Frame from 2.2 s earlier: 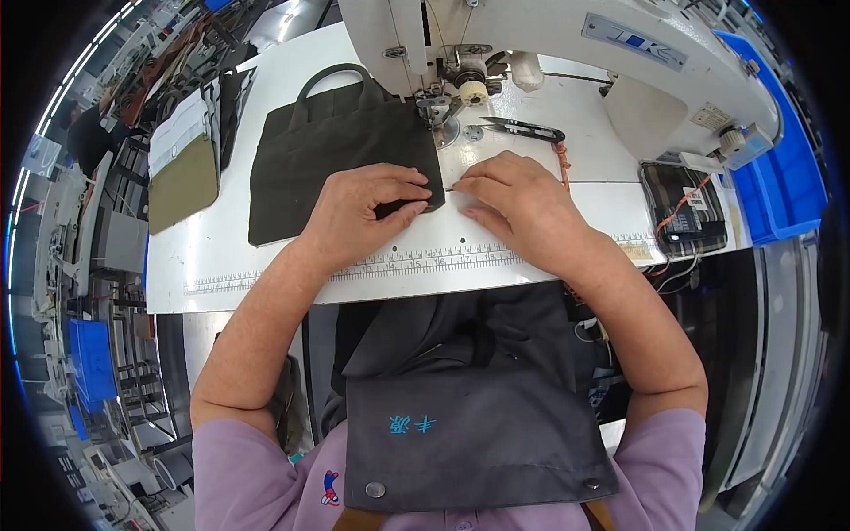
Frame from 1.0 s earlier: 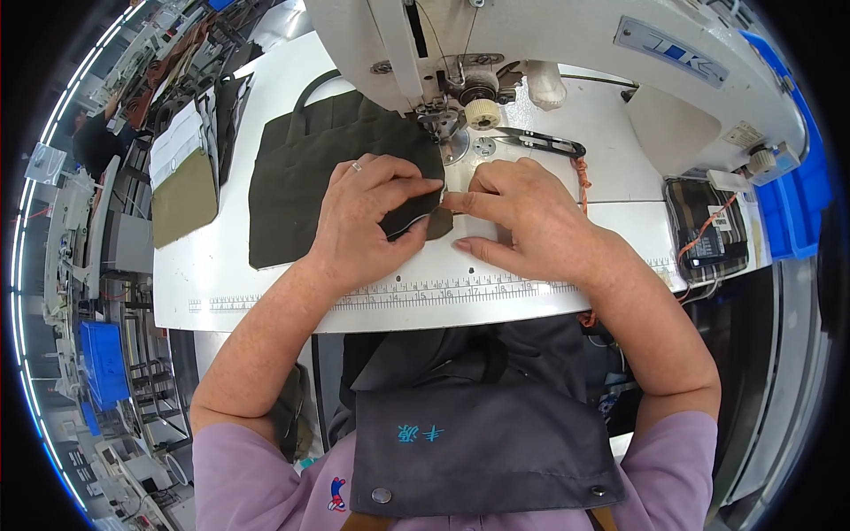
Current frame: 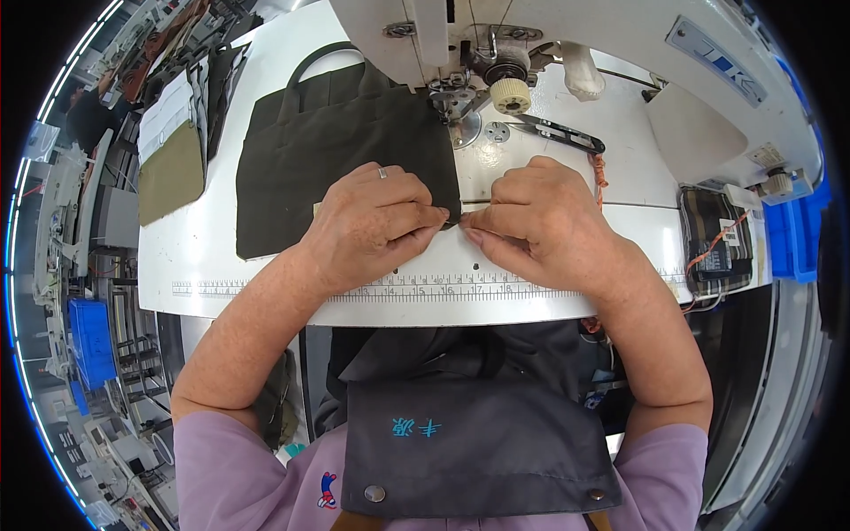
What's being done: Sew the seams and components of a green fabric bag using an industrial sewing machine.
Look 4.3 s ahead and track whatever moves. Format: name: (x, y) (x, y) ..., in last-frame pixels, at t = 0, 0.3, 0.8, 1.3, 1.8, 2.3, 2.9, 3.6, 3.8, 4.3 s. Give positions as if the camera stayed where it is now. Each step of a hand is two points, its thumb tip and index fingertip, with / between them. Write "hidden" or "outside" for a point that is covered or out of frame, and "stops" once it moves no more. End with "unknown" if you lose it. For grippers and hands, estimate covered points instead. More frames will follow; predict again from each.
dark green fabric bag panel with handle: (345, 162) (344, 163) (341, 162) (338, 148) (333, 135) (329, 98) (317, 122) (342, 216) (347, 223) (357, 237)
left hand: (428, 226)/(430, 223) (430, 230)/(434, 223) (428, 220)/(432, 214) (410, 237)/(444, 225) (422, 216)/(442, 200) (419, 146)/(438, 134) (401, 146)/(431, 113) (426, 202)/(450, 145) (433, 200)/(447, 139) (460, 194)/(461, 127)
right hand: (479, 235)/(489, 229) (483, 236)/(491, 232) (477, 221)/(471, 206) (477, 225)/(471, 214) (480, 211)/(471, 197) (480, 172)/(468, 140) (482, 170)/(469, 136) (477, 173)/(468, 136) (478, 171)/(471, 136) (496, 171)/(496, 154)

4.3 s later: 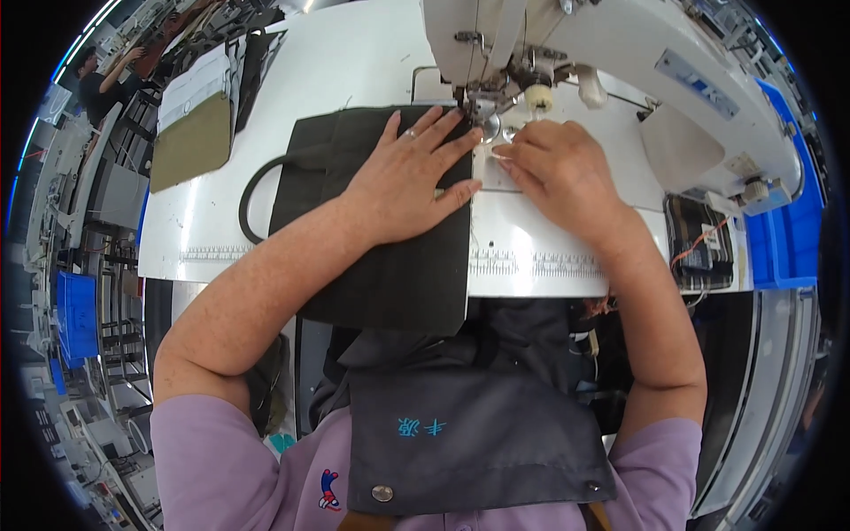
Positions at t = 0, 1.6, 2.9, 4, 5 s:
left hand: (472, 187)/(476, 130) (423, 316)/(443, 285) (421, 322)/(440, 299) (426, 301)/(424, 285) (420, 323)/(430, 311)

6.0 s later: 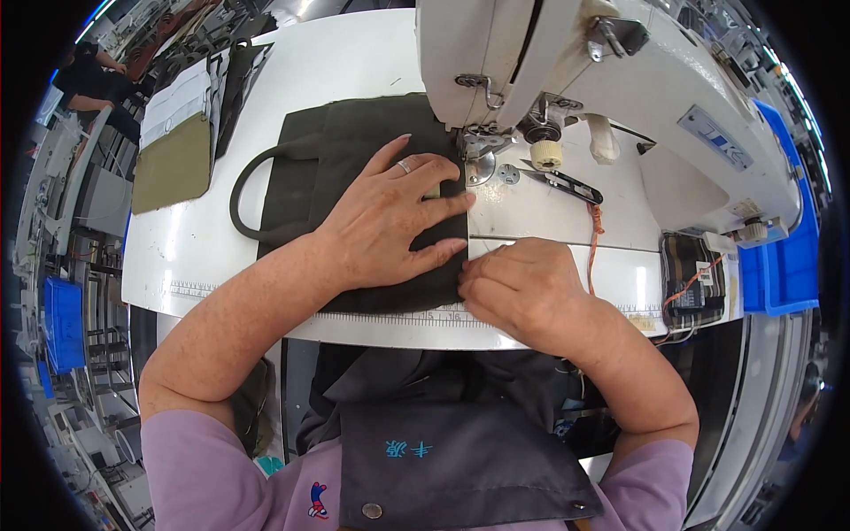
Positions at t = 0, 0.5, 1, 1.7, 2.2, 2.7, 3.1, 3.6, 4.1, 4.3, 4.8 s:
dark green fabric bag panel with handle: (361, 199) (371, 143) (366, 127) (373, 115) (369, 114) (348, 138) (345, 137) (336, 143) (343, 247) (348, 241) (357, 226)
left hand: (449, 245)/(471, 199) (446, 167)/(446, 150) (418, 221)/(443, 194) (414, 184)/(454, 174) (413, 174)/(456, 159) (406, 205)/(449, 171) (408, 189)/(449, 161) (423, 199)/(433, 145) (427, 310)/(452, 237) (432, 299)/(456, 233) (428, 284)/(447, 229)
right hand: (479, 305)/(485, 293) (469, 221)/(480, 220) (466, 209)/(476, 207) (478, 201)/(475, 183) (480, 199)/(475, 177) (481, 196)/(471, 174) (481, 195)/(475, 176) (483, 192)/(475, 175) (480, 191)/(471, 173) (483, 191)/(471, 174) (489, 224)/(475, 219)

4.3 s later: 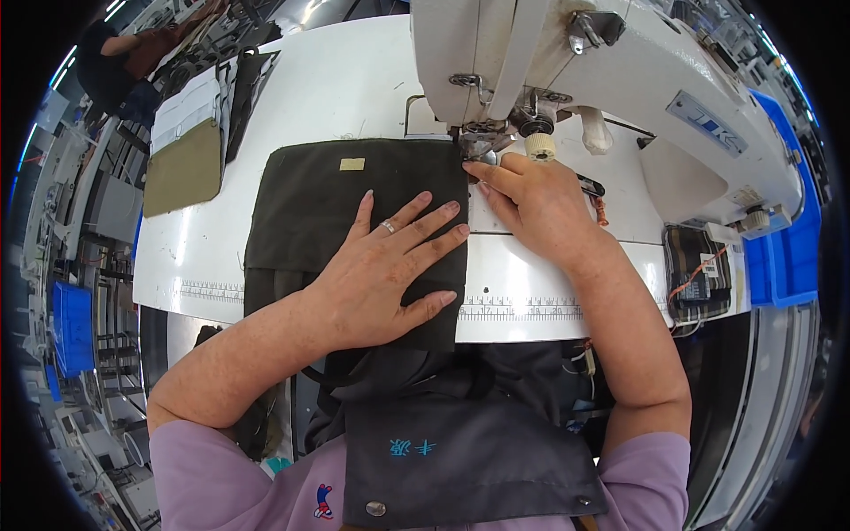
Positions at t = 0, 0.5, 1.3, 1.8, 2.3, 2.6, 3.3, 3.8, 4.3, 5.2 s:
dark green fabric bag panel with handle: (356, 239) (362, 226) (363, 163) (361, 166) (365, 163) (360, 165) (357, 132) (341, 225) (311, 265) (161, 393)
left hand: (438, 295)/(461, 229) (435, 280)/(452, 226) (442, 194)/(451, 157) (434, 186)/(442, 176) (432, 219)/(447, 185) (451, 236)/(448, 183) (467, 196)/(444, 141) (413, 352)/(424, 262) (269, 375)/(241, 353) (86, 368)/(113, 353)
right hand: (487, 189)/(474, 173) (493, 221)/(479, 216) (488, 203)/(480, 187) (475, 211)/(484, 206) (476, 217)/(482, 199) (471, 218)/(472, 187) (493, 189)/(490, 171) (496, 182)/(490, 164) (499, 176)/(490, 163) (507, 173)/(497, 158)

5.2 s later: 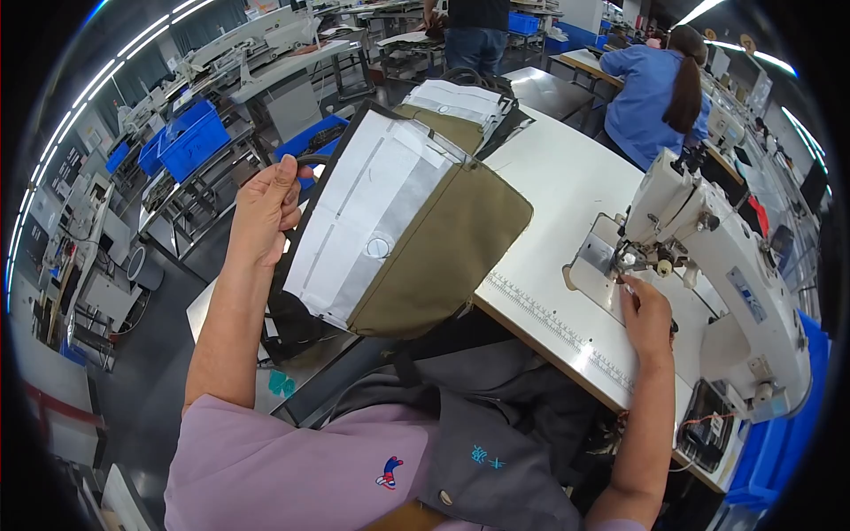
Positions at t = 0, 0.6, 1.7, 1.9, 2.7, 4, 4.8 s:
dark green fabric bag panel with handle: (392, 223) (268, 231) (365, 311) stops
dark green fabric bag panel with handle: (452, 109) (452, 109) (452, 109) (452, 109) (438, 129) (388, 193) (521, 270)
left hand: (285, 154)/(307, 175) (201, 191)/(213, 200) (325, 174)/(323, 166) (444, 133)/(431, 126) (488, 114)/(478, 117) (383, 86)/(410, 92) (462, 202)/(444, 208)
right hand: (625, 292)/(624, 280) (636, 287)/(634, 274) (634, 298)/(631, 284) (633, 302)/(630, 289) (630, 307)/(625, 293) (461, 191)/(465, 171) (580, 297)/(594, 325)

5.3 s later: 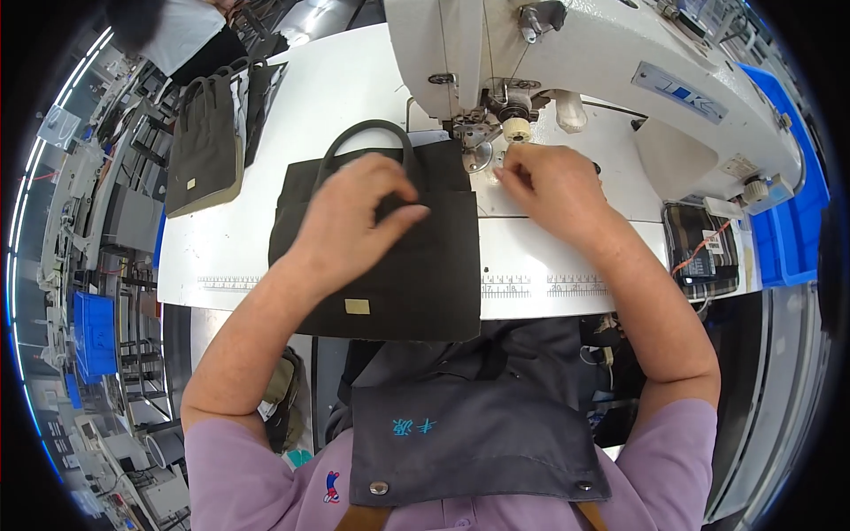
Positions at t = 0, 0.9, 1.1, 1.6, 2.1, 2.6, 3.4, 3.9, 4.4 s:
dark green fabric bag panel with handle: (379, 242) (363, 247) (362, 248) (362, 248) (362, 248) (361, 249) (362, 251) (360, 253) (360, 241)
black thread snips: (594, 169) (511, 184) (488, 188) (487, 198) (494, 198) (490, 200) (488, 200) (490, 200) (516, 183)
left hand: (406, 208)/(397, 191) (445, 227)/(443, 202) (446, 225)/(441, 207) (441, 217)/(434, 209) (436, 221)/(429, 212) (438, 216)/(431, 209) (429, 218)/(435, 204) (441, 252)/(447, 205) (442, 234)/(443, 189)
right hand: (500, 173)/(515, 175) (510, 178)/(511, 173) (484, 195)/(480, 178) (485, 213)/(486, 196) (502, 214)/(491, 203) (498, 210)/(493, 200) (486, 214)/(483, 198) (487, 213)/(485, 199) (505, 193)/(500, 177)

